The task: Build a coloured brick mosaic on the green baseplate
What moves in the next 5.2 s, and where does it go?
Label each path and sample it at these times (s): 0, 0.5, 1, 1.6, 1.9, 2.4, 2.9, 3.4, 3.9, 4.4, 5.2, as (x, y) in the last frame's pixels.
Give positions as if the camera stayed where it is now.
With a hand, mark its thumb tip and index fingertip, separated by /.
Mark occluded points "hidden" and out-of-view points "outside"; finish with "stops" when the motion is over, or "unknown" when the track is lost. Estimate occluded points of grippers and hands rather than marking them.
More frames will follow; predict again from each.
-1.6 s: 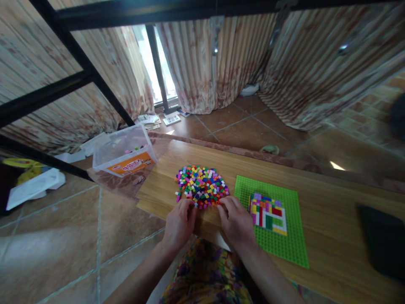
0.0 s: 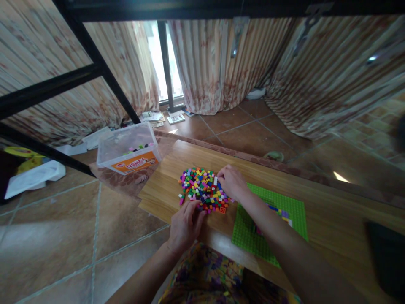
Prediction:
long white brick: (216, 181) (215, 181) (216, 204) (215, 208) (235, 225) (267, 242) (278, 213) (270, 207) stops
left hand: (202, 213)/(201, 204) (201, 213)/(201, 204) (222, 207)/(220, 208) (219, 211)/(217, 203) (237, 226)/(236, 214) (269, 244)/(265, 228) (257, 223)/(257, 209) (261, 218)/(266, 205) (262, 223)/(266, 205) (258, 233)/(263, 217) (224, 212)/(227, 210)
right hand: (219, 177)/(217, 180) (220, 178)/(218, 181) (221, 203)/(215, 207) (224, 203)/(216, 198) (232, 233)/(229, 217) (266, 247)/(262, 233) (276, 217)/(276, 208) (267, 213)/(267, 204) (264, 213)/(264, 204) (267, 216)/(266, 203) (289, 213)/(280, 208)

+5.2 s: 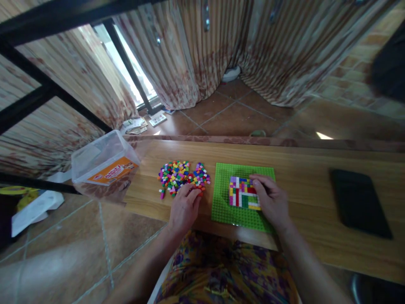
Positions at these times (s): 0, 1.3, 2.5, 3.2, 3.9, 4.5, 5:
orange square brick: (200, 193) (232, 184) (234, 183) (231, 183) (234, 185) stops
pale blue brick: hidden hidden hidden hidden hidden (204, 195) (245, 184)
left hand: (200, 195)/(203, 193) (233, 183)/(233, 184) (235, 176)/(240, 180) (229, 177)/(235, 175) (178, 208)/(181, 199) (180, 203)/(180, 202) (186, 201)/(187, 200)
right hand: (255, 182)/(249, 179) (254, 182)/(249, 179) (254, 182)/(248, 179) (254, 182)/(248, 179) (206, 194)/(201, 194) (203, 195)/(201, 197) (245, 187)/(244, 185)

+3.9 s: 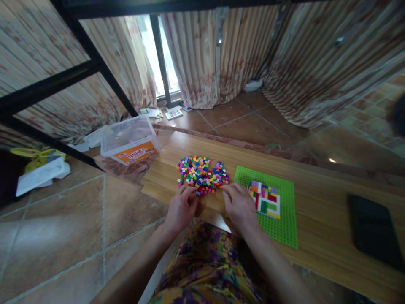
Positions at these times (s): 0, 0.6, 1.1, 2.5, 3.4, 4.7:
pale blue brick: hidden (223, 192) (269, 189) (263, 183) (262, 183) (260, 201)
left hand: (195, 199)/(199, 191) (197, 195)/(197, 194) (204, 194)/(205, 193) (204, 193)/(206, 191) (206, 192)/(206, 190) (258, 205)/(262, 201)
right hand: (226, 191)/(220, 191) (223, 191)/(219, 194) (269, 191)/(266, 190) (266, 182)/(261, 175) (264, 182)/(262, 175) (262, 206)/(260, 200)

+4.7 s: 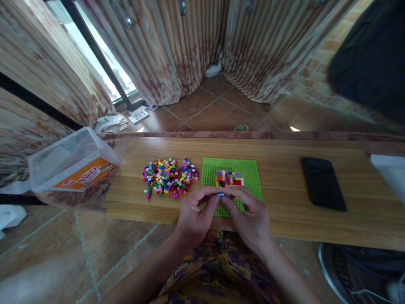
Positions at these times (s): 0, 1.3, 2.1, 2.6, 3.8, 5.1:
pale blue brick: (220, 194) (223, 176) (226, 172) (226, 176) stops
left hand: (219, 199)/(223, 193) (221, 183)/(221, 168) (225, 174)/(229, 172) (214, 169)/(220, 163) (174, 182)/(176, 173) (199, 186)/(198, 179)
right hand: (224, 199)/(220, 193) (229, 174)/(226, 174) (232, 173)/(228, 171) (246, 167)/(241, 166) (233, 171)/(229, 171) (215, 182)/(214, 174)

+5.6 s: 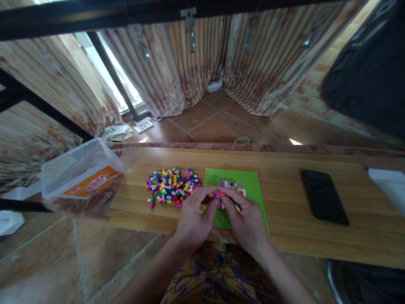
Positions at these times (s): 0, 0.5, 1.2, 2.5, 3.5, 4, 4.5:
small orange brick: (221, 193) (222, 195) (231, 184) (228, 183) stops
dark green brick: hidden hidden hidden hidden (224, 195) (228, 200) (234, 188)
left hand: (217, 200)/(221, 193) (219, 200)/(222, 199) (218, 203)/(216, 189) (221, 203)/(225, 192) (228, 199)/(223, 196) (231, 202)/(229, 206) (219, 192)/(216, 194)
right hand: (223, 198)/(216, 189) (224, 198)/(218, 194) (232, 183)/(229, 188) (231, 184)/(226, 183) (228, 199)/(223, 197) (232, 204)/(225, 202) (236, 188)/(234, 187)

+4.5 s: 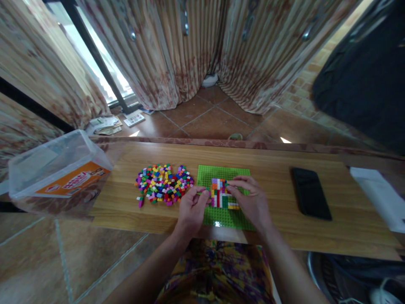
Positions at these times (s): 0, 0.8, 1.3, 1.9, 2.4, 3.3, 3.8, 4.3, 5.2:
dark green brick: (227, 186) (224, 185) (224, 185) (219, 197) (226, 195) (225, 186) (226, 185) (222, 183) hidden
magenta brick: (209, 200) (211, 194) (211, 194) (213, 198) (215, 200) (210, 198) (210, 198) (210, 197) (224, 197)
left hand: (212, 190)/(208, 192) (213, 191)/(213, 189) (213, 191)/(213, 190) (218, 202)/(219, 191) (219, 204)/(219, 197) (209, 197)/(209, 190) (210, 197)/(209, 189) (210, 195)/(210, 190) (219, 201)/(221, 197)
right hand: (229, 186)/(227, 185) (222, 185)/(225, 181) (222, 185)/(223, 182) (220, 199)/(216, 196) (230, 198)/(225, 195) (225, 186)/(226, 187) (229, 183)/(228, 186) (222, 180)/(223, 182) (228, 200)/(224, 196)

